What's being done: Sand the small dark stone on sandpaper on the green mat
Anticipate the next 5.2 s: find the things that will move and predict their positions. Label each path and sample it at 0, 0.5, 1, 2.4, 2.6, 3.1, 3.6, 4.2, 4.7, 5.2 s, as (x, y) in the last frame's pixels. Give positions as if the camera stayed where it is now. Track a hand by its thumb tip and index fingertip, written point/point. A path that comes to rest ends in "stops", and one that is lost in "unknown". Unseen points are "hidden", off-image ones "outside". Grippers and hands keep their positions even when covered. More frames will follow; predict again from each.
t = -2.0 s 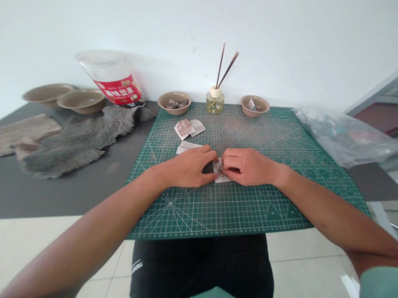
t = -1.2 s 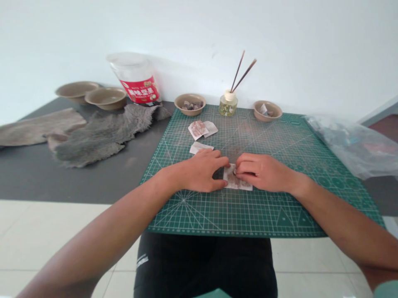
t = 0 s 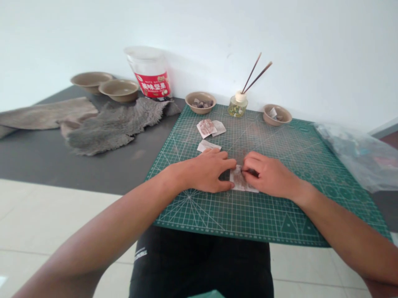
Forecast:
small dark stone: (242, 172) (240, 182) (239, 171) (236, 177) (244, 182) (236, 177) (246, 172) (235, 174) (246, 178) (235, 183)
right hand: (245, 177)/(246, 181) (244, 184)/(242, 188) (245, 176)/(246, 179) (246, 181)/(244, 185) (246, 185)/(246, 188) (244, 180)/(243, 182) (247, 179)/(246, 182) (244, 179)/(243, 182) (245, 183)/(244, 186) (244, 185)/(243, 188)

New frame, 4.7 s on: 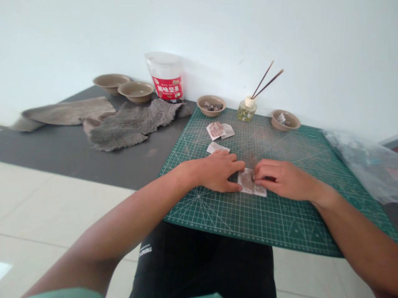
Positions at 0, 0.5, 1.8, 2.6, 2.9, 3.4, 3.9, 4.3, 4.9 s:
small dark stone: (253, 180) (242, 184) (252, 186) (244, 186) (248, 184) (242, 176) (253, 173) (252, 182) (251, 172)

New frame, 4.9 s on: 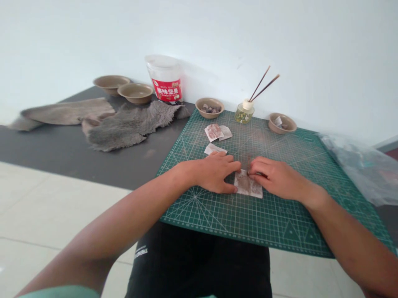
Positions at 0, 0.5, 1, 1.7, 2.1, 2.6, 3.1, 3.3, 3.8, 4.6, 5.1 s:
small dark stone: (248, 174) (242, 185) (250, 172) (251, 175) (248, 185) (242, 173) (245, 187) (248, 172) (241, 188) (245, 173) (247, 188)

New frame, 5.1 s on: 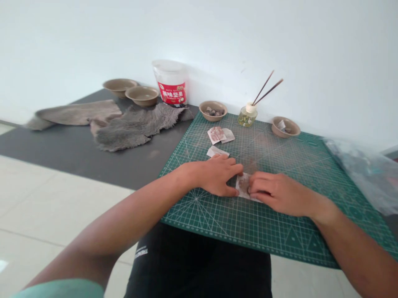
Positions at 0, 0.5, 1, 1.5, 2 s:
small dark stone: (249, 190) (248, 175) (250, 191) (243, 177) (250, 192)

